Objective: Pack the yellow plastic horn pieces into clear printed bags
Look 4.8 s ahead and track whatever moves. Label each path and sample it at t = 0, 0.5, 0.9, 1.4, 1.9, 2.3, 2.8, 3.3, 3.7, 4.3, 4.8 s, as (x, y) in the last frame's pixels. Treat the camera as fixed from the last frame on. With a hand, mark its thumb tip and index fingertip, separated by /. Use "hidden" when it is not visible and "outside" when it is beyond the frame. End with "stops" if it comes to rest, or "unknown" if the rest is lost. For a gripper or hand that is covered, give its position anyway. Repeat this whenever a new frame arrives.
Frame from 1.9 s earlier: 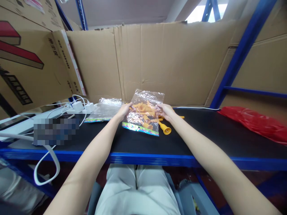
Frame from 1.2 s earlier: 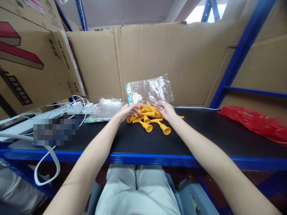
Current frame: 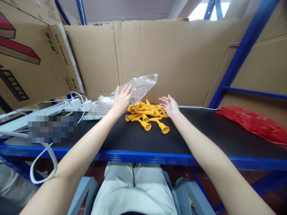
clear printed plastic bag: (137, 89) (105, 110) stops
left hand: (128, 99)/(137, 89) (108, 119)/(109, 119) (111, 110)/(109, 109) (121, 109)/(123, 103) (139, 105)/(142, 101) (136, 104)/(139, 95) (138, 107)/(140, 100) (138, 109)/(140, 104) (139, 110)/(139, 105) (138, 108)/(139, 104) (138, 108)/(140, 103)
right hand: (169, 95)/(164, 97) (159, 101)/(157, 102) (154, 107)/(153, 108) (150, 116)/(150, 114) (151, 109)/(149, 105) (149, 105)/(149, 102) (147, 109)/(147, 105) (148, 109)/(148, 107) stops

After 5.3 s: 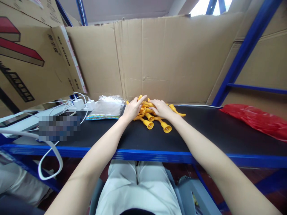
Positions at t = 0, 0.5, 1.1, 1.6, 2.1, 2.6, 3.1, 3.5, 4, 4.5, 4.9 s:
left hand: (141, 105)/(145, 96) (139, 105)/(143, 93) (141, 106)/(140, 96) (139, 105)/(138, 95) (139, 105)/(139, 94) (140, 105)/(139, 95) (141, 106)/(139, 96) (141, 106)/(139, 97) stops

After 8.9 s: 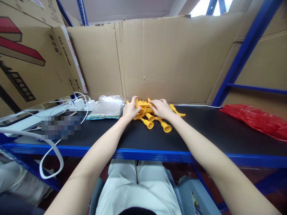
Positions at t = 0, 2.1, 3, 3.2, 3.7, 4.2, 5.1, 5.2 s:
yellow plastic horn stem: (142, 104) (125, 93) (127, 98) (125, 100) (127, 107) (126, 107) stops
left hand: (140, 107)/(137, 98) (123, 97)/(126, 95) (128, 102)/(130, 100) (123, 106)/(128, 103) (122, 111)/(126, 108) (129, 102)/(131, 98) (144, 108)/(143, 104) (143, 107)/(142, 104)
right hand: (152, 107)/(149, 103) (176, 107)/(177, 107) (181, 108)/(180, 110) (181, 108)/(180, 109) (178, 107)/(178, 109) unknown

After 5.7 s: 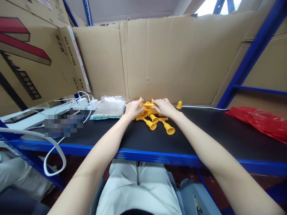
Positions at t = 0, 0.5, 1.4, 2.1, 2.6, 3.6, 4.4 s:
yellow plastic horn bell: (156, 105) (156, 105) (156, 106) (156, 106) (159, 105) (164, 102) (186, 109)
yellow plastic horn stem: (146, 104) (146, 104) (146, 105) (145, 105) (145, 105) (143, 103) (136, 100)
left hand: (143, 107)/(144, 103) (144, 108)/(143, 103) (143, 108)/(144, 104) (143, 108)/(143, 104) (143, 108)/(143, 103) (142, 106)/(141, 103) (136, 104)/(138, 101)
right hand: (152, 107)/(151, 104) (152, 107)/(151, 104) (152, 108)/(152, 105) (152, 107)/(151, 106) (152, 107)/(150, 105) (163, 103)/(162, 100) (186, 112)/(188, 110)

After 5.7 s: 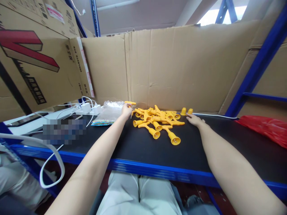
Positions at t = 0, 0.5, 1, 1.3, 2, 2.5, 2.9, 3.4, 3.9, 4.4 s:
yellow plastic horn stem: (130, 104) (131, 106) (131, 106) (132, 109) hidden hidden (129, 110) hidden hidden hidden
yellow plastic horn: hidden hidden hidden hidden hidden (173, 112) (168, 99) (149, 106) (150, 111) (149, 112)
left hand: (131, 108)/(132, 105) (132, 113)/(133, 109) (135, 114)/(135, 111) (134, 117)/(134, 113) (134, 114)/(133, 112) (135, 108)/(137, 103) (145, 109)/(149, 101) (142, 109)/(143, 103) (145, 114)/(145, 109) (145, 116)/(144, 113)
right hand: (186, 117)/(187, 114) (187, 117)/(187, 115) (188, 118)/(187, 116) (188, 118)/(186, 116) (175, 113)/(177, 116) (176, 111)/(182, 112) (171, 100)/(172, 98) (154, 109)/(154, 105) (154, 113)/(153, 111) (154, 112)/(153, 112)

